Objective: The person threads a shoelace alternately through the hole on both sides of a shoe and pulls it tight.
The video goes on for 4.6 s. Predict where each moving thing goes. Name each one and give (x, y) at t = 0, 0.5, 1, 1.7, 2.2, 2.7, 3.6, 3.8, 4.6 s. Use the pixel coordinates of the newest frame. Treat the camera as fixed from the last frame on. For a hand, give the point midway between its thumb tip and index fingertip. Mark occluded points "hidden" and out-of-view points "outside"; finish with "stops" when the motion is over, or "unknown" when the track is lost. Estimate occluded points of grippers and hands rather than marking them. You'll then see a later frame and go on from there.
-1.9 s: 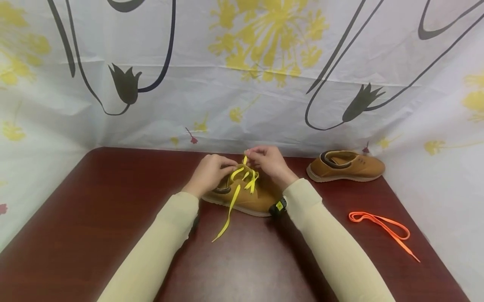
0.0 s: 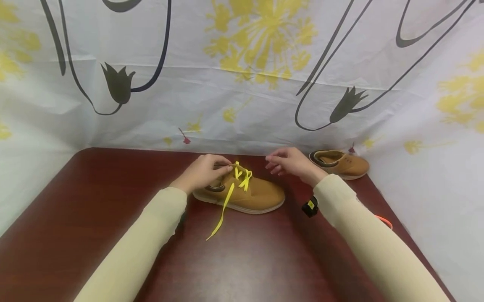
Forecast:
tan shoe: (240, 192) (240, 191) (234, 191) (189, 186) (169, 182) (156, 176) (145, 171) (144, 168) (138, 161)
yellow shoelace: (240, 179) (240, 179) (234, 179) (192, 173) (172, 168) (158, 165) (146, 158) (150, 155) (136, 148)
left hand: (237, 167) (230, 178) (219, 184) (175, 180) (156, 175) (151, 172) (146, 164) (157, 166) (167, 168)
right hand: (271, 160) (263, 188) (257, 196) (217, 190) (198, 185) (184, 184) (173, 178) (169, 175) (193, 168)

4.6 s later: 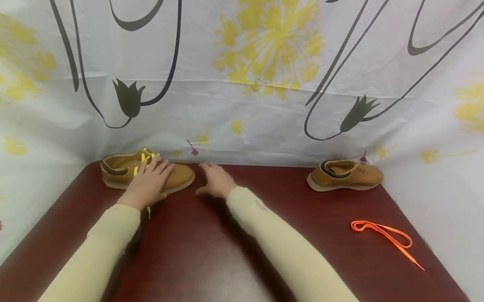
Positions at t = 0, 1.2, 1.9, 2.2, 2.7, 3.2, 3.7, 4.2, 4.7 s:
tan shoe: (345, 176) (345, 177) (342, 177) (333, 180) (302, 189) (281, 195) (258, 201) (234, 199) (225, 197)
left hand: (175, 179) (182, 174) (228, 189) (246, 193) (264, 190) (267, 191) (245, 195) (214, 196) (204, 194)
right hand: (201, 178) (335, 168) (341, 176) (330, 177) (298, 188) (272, 195) (269, 195) (305, 208) (392, 231)

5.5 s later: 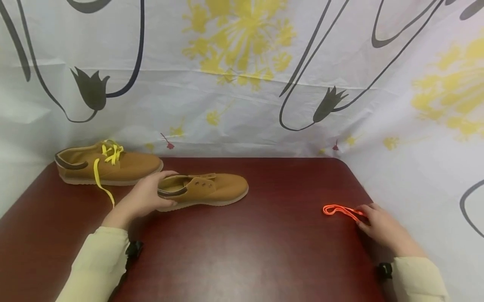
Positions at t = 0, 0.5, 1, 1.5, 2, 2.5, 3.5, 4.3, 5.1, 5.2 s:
orange shoelace: (348, 212) (320, 220) (292, 222) (289, 217) (289, 215) (292, 212) (282, 217) (271, 215) (252, 211) (251, 212)
left hand: (182, 188) (182, 189) (182, 189) (182, 189) (182, 189) (182, 189) (182, 189) (184, 184) (212, 178) (212, 180)
right hand: (361, 217) (340, 224) (310, 216) (292, 207) (297, 209) (319, 235) (318, 228) (289, 207) (229, 185) (224, 181)

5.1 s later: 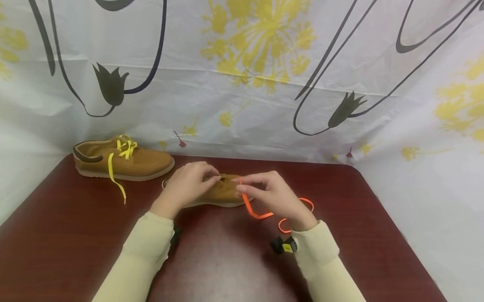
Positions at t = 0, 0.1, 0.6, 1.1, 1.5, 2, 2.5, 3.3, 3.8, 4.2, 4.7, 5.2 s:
orange shoelace: (265, 216) (263, 216) (255, 218) (251, 222) (249, 221) (247, 222) (247, 221) (246, 216) (245, 216) (239, 208) (239, 209) (233, 201)
left hand: (223, 179) (223, 180) (223, 187) (224, 187) (221, 181) (222, 190) (224, 187) (224, 181) (225, 183) (226, 175) (230, 182) (227, 169)
right hand: (240, 187) (235, 182) (230, 190) (225, 196) (224, 194) (223, 195) (224, 196) (228, 188) stops

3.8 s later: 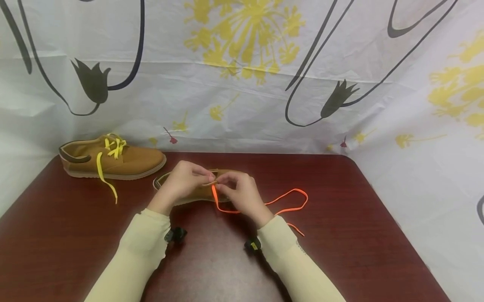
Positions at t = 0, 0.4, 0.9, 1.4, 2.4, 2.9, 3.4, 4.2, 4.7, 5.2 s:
orange shoelace: (238, 211) (232, 204) (232, 204) (224, 197) (211, 178) (207, 166) (206, 163) (212, 183) (215, 190) (218, 194)
left hand: (217, 179) (217, 171) (222, 178) (218, 165) (200, 118) (193, 88) (187, 58) (221, 122) (229, 157) (226, 170)

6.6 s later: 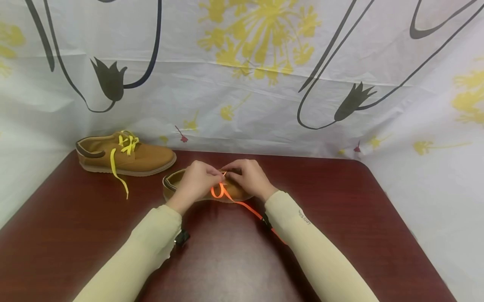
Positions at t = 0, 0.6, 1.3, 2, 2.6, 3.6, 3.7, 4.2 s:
left hand: (226, 179) (225, 175) (225, 172) (225, 171) (217, 171) (210, 185) stops
right hand: (228, 172) (228, 167) (229, 166) (225, 166) (225, 163) (229, 149) (229, 146) (237, 124)

